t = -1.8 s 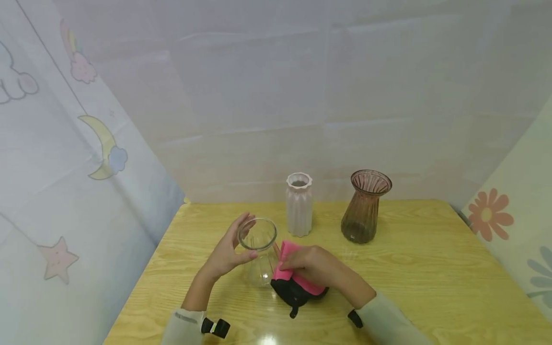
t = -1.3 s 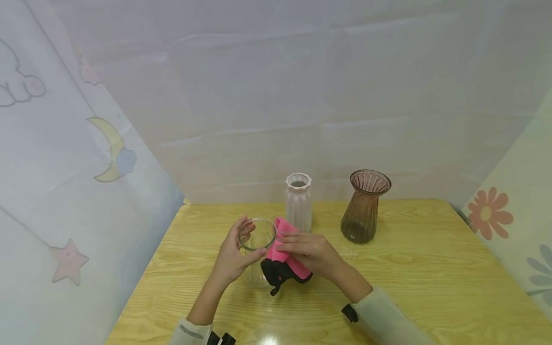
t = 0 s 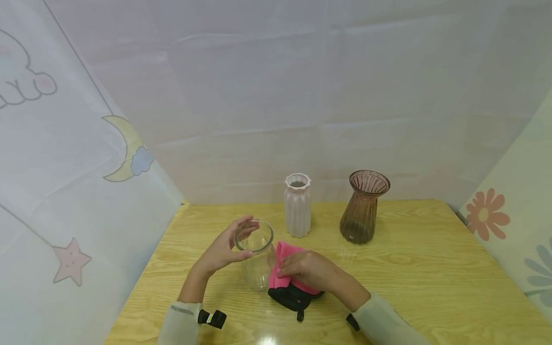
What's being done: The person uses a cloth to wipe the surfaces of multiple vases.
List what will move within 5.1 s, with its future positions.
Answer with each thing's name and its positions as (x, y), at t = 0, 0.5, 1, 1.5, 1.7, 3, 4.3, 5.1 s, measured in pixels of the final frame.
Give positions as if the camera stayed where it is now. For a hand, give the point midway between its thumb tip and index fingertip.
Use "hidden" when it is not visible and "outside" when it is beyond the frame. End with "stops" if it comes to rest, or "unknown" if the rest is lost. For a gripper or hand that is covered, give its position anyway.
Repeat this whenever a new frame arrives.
pink and black cloth: (291, 280) (283, 258) (278, 264) (277, 269) (281, 274) (276, 262) (286, 273) (276, 265)
right hand: (288, 277) (288, 254) (280, 255) (281, 261) (285, 268) (280, 256) (287, 263) (279, 257)

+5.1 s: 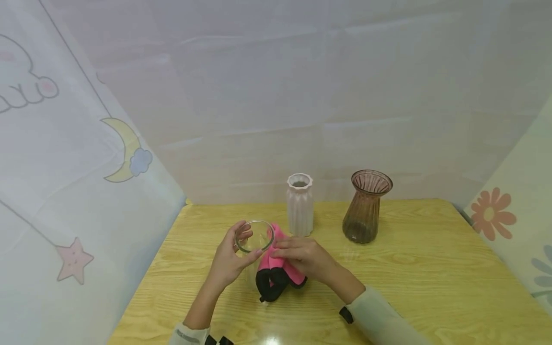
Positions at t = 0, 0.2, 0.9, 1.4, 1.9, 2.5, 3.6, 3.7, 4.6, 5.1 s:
pink and black cloth: (278, 265) (279, 267) (287, 281) (278, 260) (275, 263) (281, 275) (274, 265) (274, 267) (277, 265) (273, 263)
right hand: (281, 257) (282, 260) (288, 272) (283, 254) (280, 257) (285, 271) (276, 257) (277, 259) (283, 257) (277, 254)

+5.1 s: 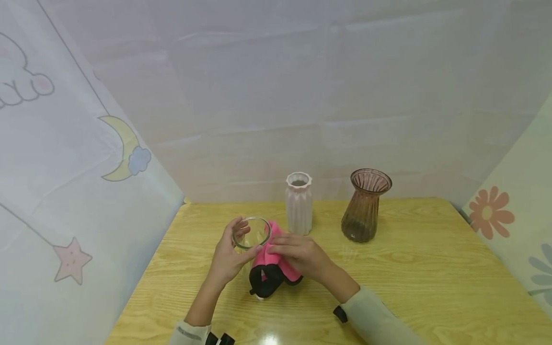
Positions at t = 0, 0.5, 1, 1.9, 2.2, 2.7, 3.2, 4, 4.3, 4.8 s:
pink and black cloth: (273, 263) (275, 273) (282, 280) (273, 264) (275, 271) (278, 271) (270, 262) (277, 280) (270, 264) (268, 264)
right hand: (277, 253) (282, 263) (285, 268) (278, 255) (281, 264) (281, 260) (276, 254) (280, 274) (276, 257) (271, 254)

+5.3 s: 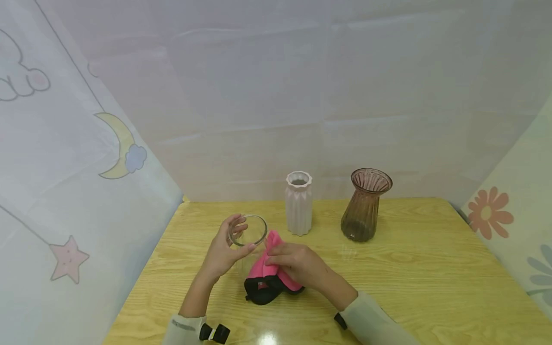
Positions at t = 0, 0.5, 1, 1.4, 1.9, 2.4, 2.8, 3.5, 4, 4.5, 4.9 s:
clear glass vase: (250, 251) (252, 249) (250, 244) (250, 245) (251, 249) (248, 243) (248, 244) (248, 243) (247, 240) (247, 242) (249, 246)
pink and black cloth: (270, 271) (276, 277) (268, 260) (268, 266) (272, 278) (267, 260) (266, 264) (269, 264) (265, 260) (265, 264) (269, 271)
right hand: (276, 265) (278, 266) (272, 251) (275, 258) (277, 271) (270, 250) (273, 257) (273, 255) (269, 249) (271, 256) (274, 265)

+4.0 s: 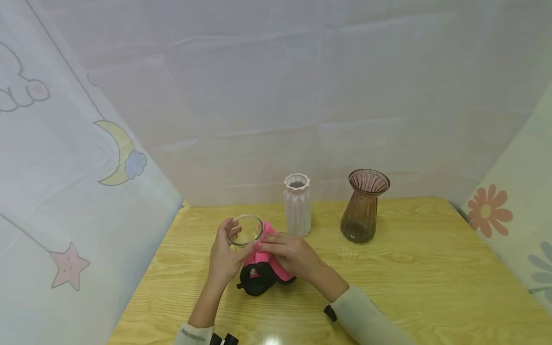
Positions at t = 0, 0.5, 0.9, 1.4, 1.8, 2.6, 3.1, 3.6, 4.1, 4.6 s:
clear glass vase: (247, 242) (246, 245) (248, 248) (247, 241) (246, 240) (250, 238) (252, 226) (251, 220) (250, 216) (249, 214)
pink and black cloth: (264, 263) (264, 266) (269, 273) (266, 260) (263, 263) (277, 261) (294, 253) (309, 245) (320, 240) (326, 238)
left hand: (249, 231) (249, 229) (249, 228) (246, 230) (246, 228) (247, 215) (248, 206) (248, 200) (246, 196) (246, 194)
right hand: (268, 252) (271, 259) (273, 267) (269, 252) (268, 254) (281, 253) (305, 245) (321, 239) (331, 235) (339, 233)

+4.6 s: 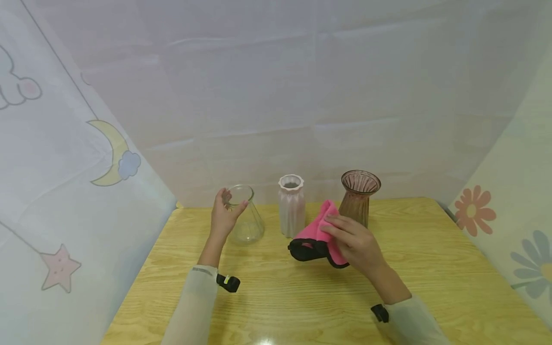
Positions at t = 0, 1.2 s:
pink and black cloth: (320, 237) (313, 217)
left hand: (240, 194) (281, 179)
right hand: (332, 232) (328, 205)

